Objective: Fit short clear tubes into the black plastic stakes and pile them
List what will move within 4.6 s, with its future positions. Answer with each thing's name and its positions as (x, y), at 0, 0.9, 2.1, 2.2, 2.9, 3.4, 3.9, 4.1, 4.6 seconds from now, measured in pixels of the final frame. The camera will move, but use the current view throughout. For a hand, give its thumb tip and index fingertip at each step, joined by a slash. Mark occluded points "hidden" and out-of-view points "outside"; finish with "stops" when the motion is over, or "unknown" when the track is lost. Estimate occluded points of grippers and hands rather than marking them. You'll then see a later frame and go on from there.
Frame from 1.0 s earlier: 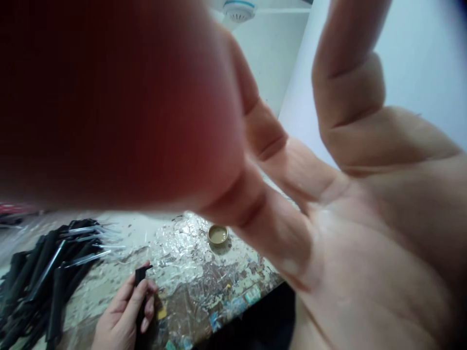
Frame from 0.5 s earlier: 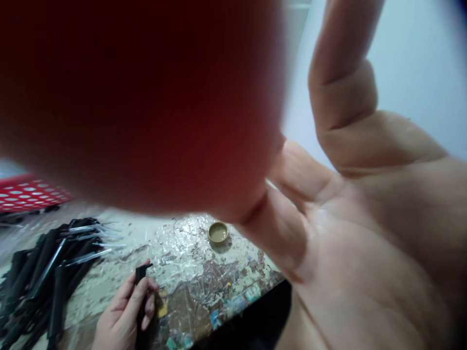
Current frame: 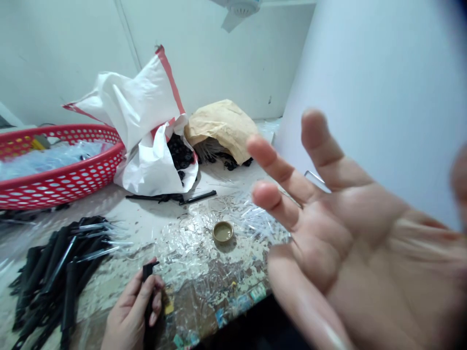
black plastic stake: (148, 301) (150, 314) (163, 319) (164, 318) (165, 319) (163, 320) (160, 322) stops
short clear tube: hidden hidden (218, 240) (223, 232) (205, 249) (186, 266) (182, 270) stops
left hand: (161, 273)/(157, 261) (157, 280)/(157, 262) (165, 286)/(174, 267) (166, 286)/(174, 270) (168, 284)/(177, 279) (163, 287)/(174, 278) stops
right hand: (388, 170)/(288, 158) (245, 221)/(242, 222) (219, 242)/(217, 245) (224, 231)/(224, 235) (207, 250)/(207, 256) (191, 267)/(191, 272) (188, 269)/(188, 274) (186, 270)/(185, 274) (183, 273)/(184, 283)

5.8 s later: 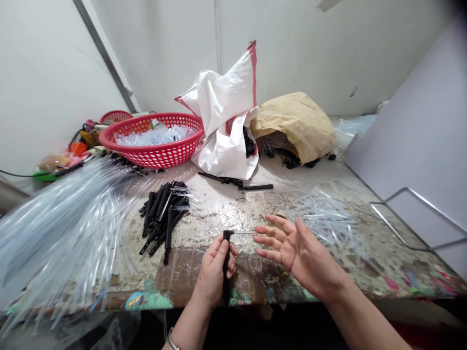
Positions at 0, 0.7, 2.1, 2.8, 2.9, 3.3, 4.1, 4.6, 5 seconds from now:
black plastic stake: (225, 265) (213, 257) (174, 225) stops
black plastic stake: (256, 187) (256, 187) (263, 184) (247, 246) (240, 245) (229, 255) stops
short clear tube: (244, 232) (225, 223) hidden hidden hidden hidden hidden hidden hidden
short clear tube: hidden hidden hidden hidden hidden hidden (279, 190) (295, 187) (302, 194)
left hand: (228, 241)/(234, 244) (216, 237)/(209, 227) (232, 236)/(236, 230) (230, 228)/(236, 226) (227, 229)/(232, 227) (233, 236)/(235, 231) stops
right hand: (296, 215)/(267, 217) (304, 232)/(272, 238) (264, 188)/(260, 185) (254, 270)/(243, 243) (262, 270)/(252, 253) (295, 207)/(290, 209) (279, 193)/(276, 192) (296, 191)/(294, 188) (307, 192)/(297, 192)

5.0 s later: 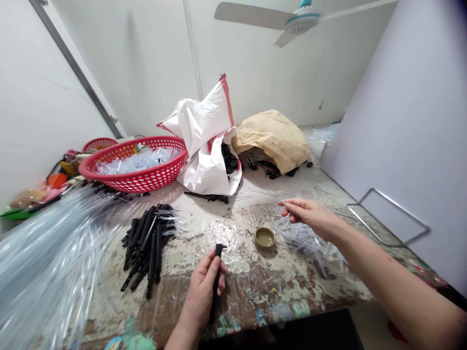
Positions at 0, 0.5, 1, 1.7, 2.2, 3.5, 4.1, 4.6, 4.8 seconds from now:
black plastic stake: (215, 282) (212, 284) (210, 285) (220, 287) (219, 286) (215, 285) (217, 286) (218, 284) (201, 280)
short clear tube: (281, 207) (229, 266) (236, 265) (269, 237) (261, 235) (235, 255) (236, 256) (234, 254) (220, 247)
thin clear plastic strand: hidden (230, 274) (229, 291) (243, 300) stops
left hand: (220, 258)/(223, 253) (225, 267)/(220, 254) (225, 269)/(218, 253) (226, 269)/(236, 270) (224, 267)/(228, 254) (222, 266)/(228, 269) (224, 266)/(230, 276) (224, 268)/(229, 257) (203, 265)/(202, 248)
right hand: (284, 205)/(277, 205) (234, 272)/(232, 272) (240, 263)/(239, 257) (274, 237)/(273, 241) (265, 236)/(264, 241) (236, 257)/(235, 265) (234, 257)/(238, 269) (234, 255)/(230, 256) (243, 266)/(240, 245)

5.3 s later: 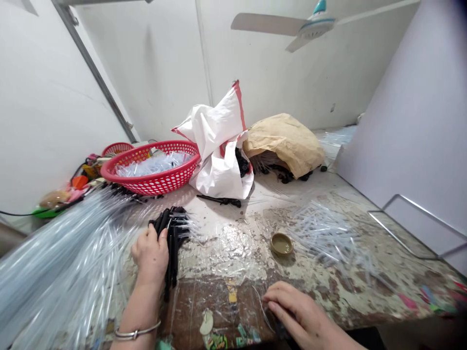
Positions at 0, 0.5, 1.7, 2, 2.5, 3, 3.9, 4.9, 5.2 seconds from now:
black plastic stake: (215, 199) (215, 199) (242, 264) (220, 269) (223, 270) (221, 273) stops
short clear tube: hidden hidden hidden hidden (296, 224) (276, 213) (252, 237) (232, 239) (231, 241)
left hand: (163, 229)/(155, 223) (226, 261)/(232, 249) (237, 272)/(241, 253) (221, 256)/(224, 250) (224, 254)/(220, 240) (223, 255)/(221, 240) (226, 257)/(220, 240) (223, 258)/(218, 241) (221, 257)/(221, 241)
right hand: (272, 301)/(264, 310) (229, 219)/(224, 217) (244, 256)/(237, 251) (276, 214)/(272, 215) (296, 225)/(295, 227) (281, 213)/(277, 216) (256, 240)/(254, 243) (236, 240)/(235, 243) (232, 245)/(234, 254)

